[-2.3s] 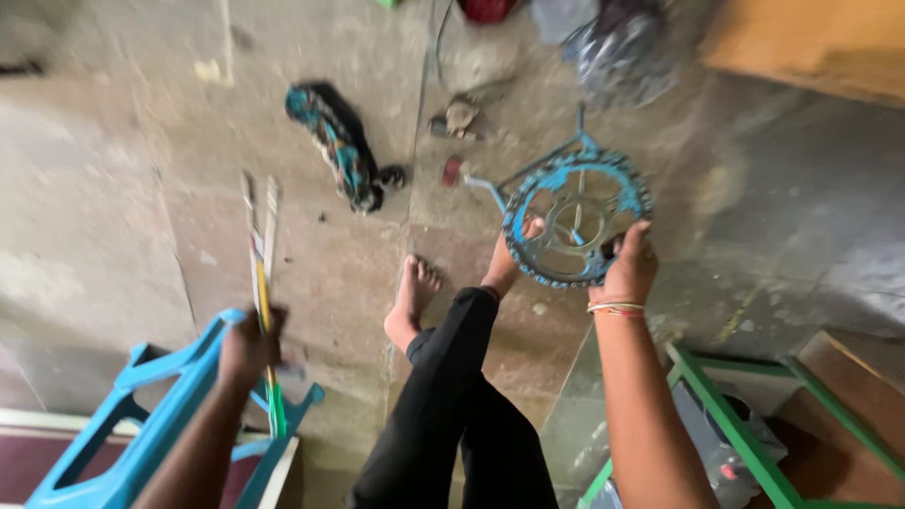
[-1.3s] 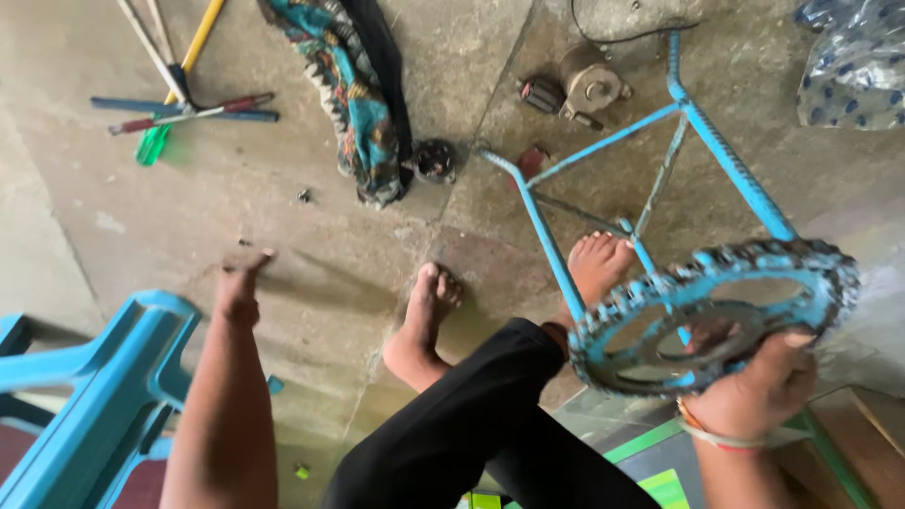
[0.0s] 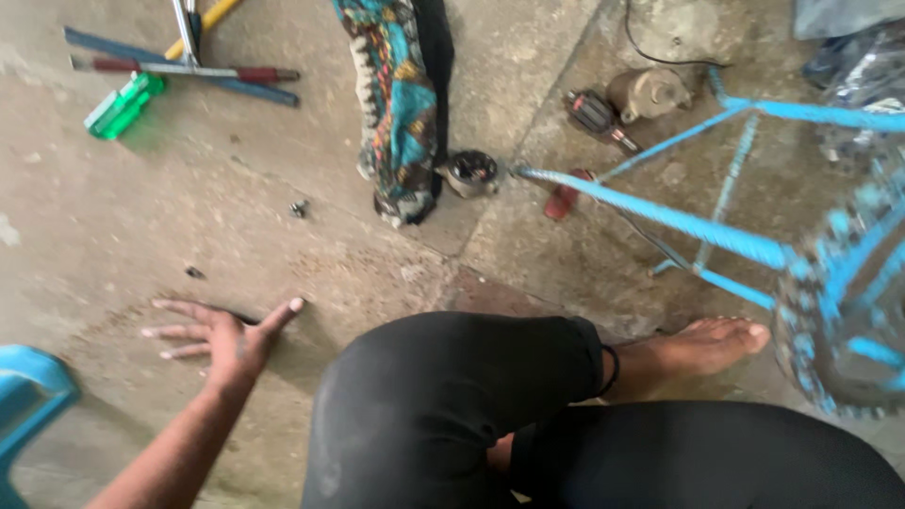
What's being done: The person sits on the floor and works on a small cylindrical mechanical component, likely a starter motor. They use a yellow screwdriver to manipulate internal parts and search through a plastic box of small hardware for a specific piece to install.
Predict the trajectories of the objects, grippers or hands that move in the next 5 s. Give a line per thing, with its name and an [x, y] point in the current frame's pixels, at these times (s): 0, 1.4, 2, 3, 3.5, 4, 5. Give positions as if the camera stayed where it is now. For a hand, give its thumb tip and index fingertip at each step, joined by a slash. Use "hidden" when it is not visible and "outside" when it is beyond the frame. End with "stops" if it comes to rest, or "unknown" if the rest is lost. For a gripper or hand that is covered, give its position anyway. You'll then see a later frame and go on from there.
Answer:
blue metal stool with sprocket seat: [820, 269] [854, 263] [854, 263] [854, 263] [728, 121] outside outside
cylindrical starter motor armature: [600, 119] [600, 119] [600, 119] [600, 119] [585, 101] [574, 87] [546, 85]
small piece of red sandpaper: [566, 195] [566, 195] [566, 195] [566, 195] [566, 195] [571, 206] [615, 140]
left hand: [298, 306]/[158, 309] outside/[440, 488] outside/[461, 487] [466, 191]/[451, 145] [531, 104]/[517, 102] [546, 119]/[594, 52] [589, 115]/[524, 87]
right hand: [655, 235]/[649, 236] outside outside outside outside [569, 289]/[566, 278] [637, 177]/[674, 109]

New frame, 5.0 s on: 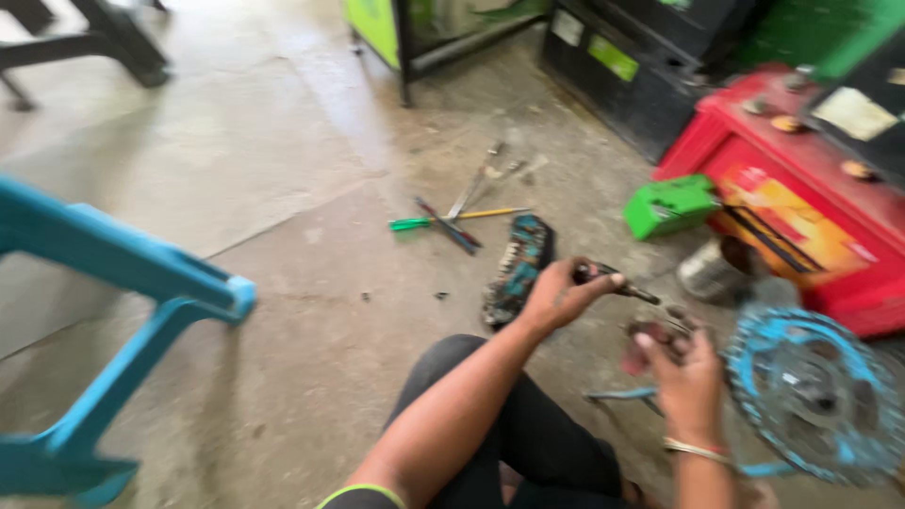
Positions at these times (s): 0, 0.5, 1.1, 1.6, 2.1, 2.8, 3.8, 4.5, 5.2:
cylindrical starter motor armature: [605, 279] [621, 318] [615, 307] [627, 308] [632, 306] [638, 302] [624, 303] [635, 313] [634, 326]
small piece of red sandpaper: [639, 349] [634, 349] [622, 337] [612, 343] hidden hidden [634, 338] [608, 353] hidden
left hand: [622, 280]/[595, 277] [635, 324]/[607, 321] [632, 300]/[604, 301] [637, 302]/[637, 302] [641, 305]/[638, 306] [648, 298]/[651, 293] [624, 280]/[636, 274] [639, 299]/[657, 289] [640, 318]/[666, 300]
right hand: [645, 338]/[665, 310] [660, 330]/[681, 320] [616, 336]/[612, 334] [633, 336]/[617, 344] [624, 329]/[614, 352] [621, 331]/[620, 350] [616, 329]/[639, 323] [630, 337]/[606, 351] [619, 350]/[605, 354]

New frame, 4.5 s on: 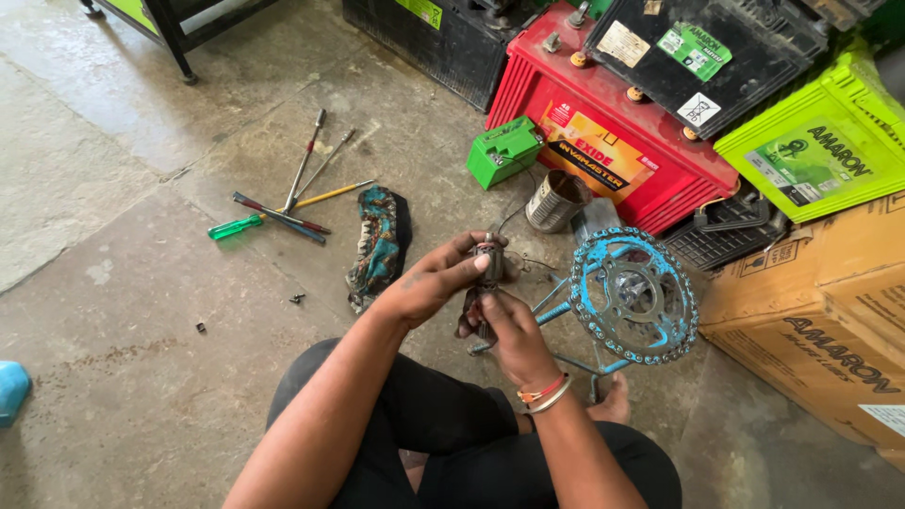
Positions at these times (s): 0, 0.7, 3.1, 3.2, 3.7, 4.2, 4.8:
cylindrical starter motor armature: [488, 271] [491, 284] [495, 247] [497, 255] [490, 259] [488, 260] [482, 273]
left hand: [486, 259]/[502, 243] [490, 278]/[511, 253] [493, 245]/[500, 249] [498, 258]/[500, 258] [498, 259]/[486, 250] [494, 252]/[496, 253] [487, 271]/[487, 250]

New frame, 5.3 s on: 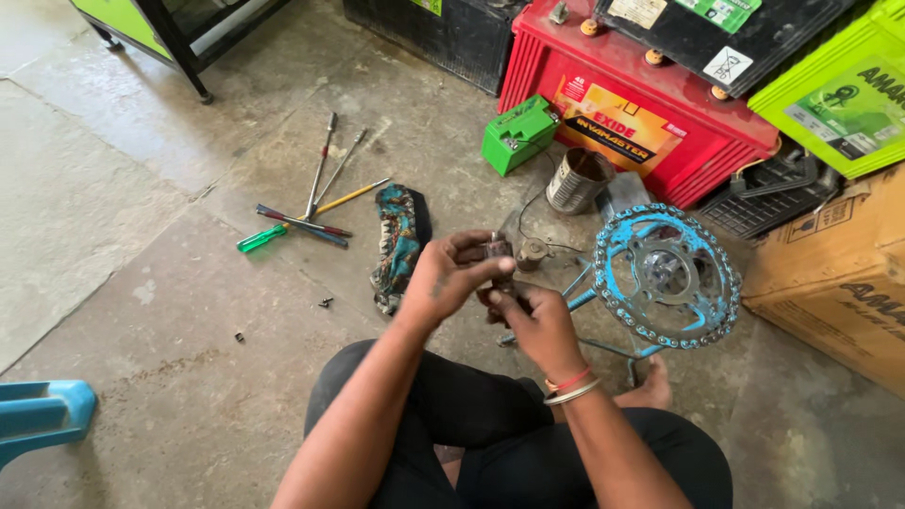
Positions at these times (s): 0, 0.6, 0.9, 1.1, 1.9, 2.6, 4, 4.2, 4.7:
cylindrical starter motor armature: [501, 266] [501, 279] [512, 278] [504, 285] [509, 270] [479, 232] [482, 262] [487, 262] [503, 264]
small piece of red sandpaper: hidden hidden hidden [479, 326] [495, 307] [509, 283] [486, 284] stops
left hand: [507, 264]/[504, 236] [506, 282]/[510, 248] [511, 278]/[515, 247] [510, 276]/[519, 248] [509, 263]/[514, 236] [455, 219]/[466, 196] [463, 231]/[499, 224] [469, 230]/[502, 228] [494, 234]/[523, 233]
right hand: [495, 297]/[486, 299] [495, 308]/[484, 308] [486, 306]/[478, 305] [485, 314]/[477, 320] [502, 299]/[490, 304] [518, 294]/[512, 284] [495, 298]/[492, 285] [502, 297]/[504, 276] [499, 295]/[501, 286]

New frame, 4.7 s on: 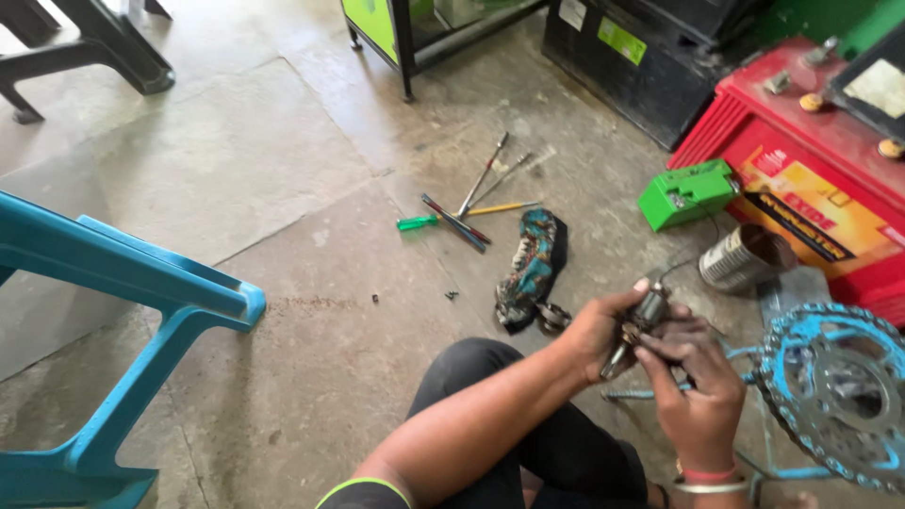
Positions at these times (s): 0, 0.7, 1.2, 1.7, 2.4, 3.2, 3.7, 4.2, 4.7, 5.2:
cylindrical starter motor armature: [642, 320] [649, 328] [657, 337] [646, 323] [656, 333] [648, 329] [658, 343] [657, 342] [632, 319] [638, 320]
small piece of red sandpaper: [633, 334] [631, 342] [633, 341] [636, 339] [634, 350] [635, 348] [656, 350] [678, 351] [701, 353] [677, 374]
left hand: [643, 287]/[676, 295] [649, 285]/[687, 293] [655, 298]/[696, 308] [640, 286]/[688, 294] [652, 292]/[692, 307] [640, 292]/[682, 307] [655, 301]/[692, 317] [644, 297]/[690, 313] [620, 270]/[667, 283] [626, 267]/[685, 309]
right hand: [640, 348]/[646, 340] [645, 354]/[654, 348] [644, 358]/[649, 347] [644, 354]/[653, 347] [647, 359]/[653, 350] [642, 364]/[650, 354] [638, 362]/[642, 351] [644, 374]/[645, 364] [701, 370]/[708, 353] [673, 379]/[678, 367]

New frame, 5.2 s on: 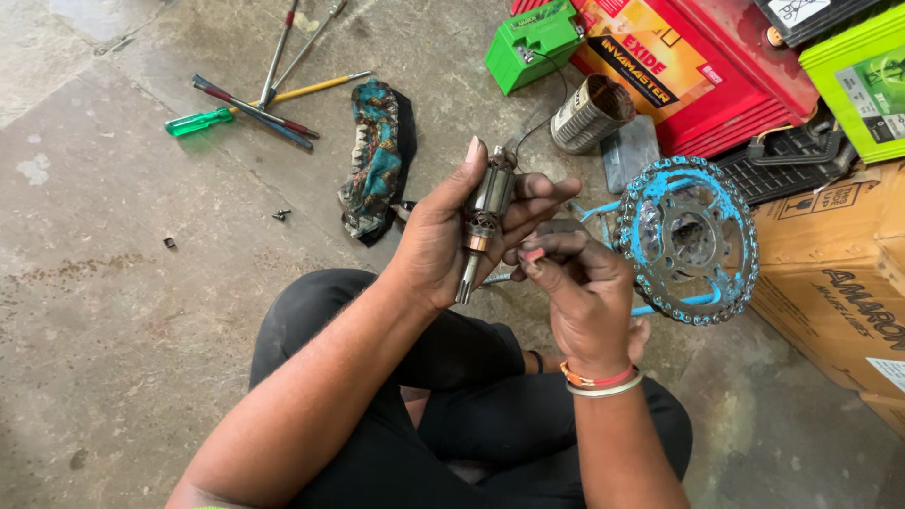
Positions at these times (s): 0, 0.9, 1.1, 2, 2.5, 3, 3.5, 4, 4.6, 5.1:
cylindrical starter motor armature: [489, 206] [499, 228] [489, 222] [470, 212] [487, 217] [504, 235] [494, 232] [463, 211] [481, 219] [499, 235]
small piece of red sandpaper: [533, 256] [500, 259] [491, 260] [543, 236] [536, 255] [492, 267] [470, 262] [525, 245] [494, 266] [483, 264]
left hand: [468, 144]/[536, 184] [481, 161]/[526, 198] [472, 150]/[520, 181] [453, 140]/[499, 160] [476, 147]/[514, 165] [507, 177]/[537, 186] [485, 169]/[529, 180] [456, 145]/[498, 156] [468, 145]/[507, 172] [503, 170]/[541, 157]
right hand: [529, 262]/[533, 248] [496, 264]/[496, 260] [500, 260]/[501, 258] [544, 253]/[550, 251] [530, 261]/[530, 243] [503, 273]/[505, 260] [495, 264]/[495, 259] [529, 252]/[529, 242] [506, 274]/[516, 263] [499, 274]/[502, 264]

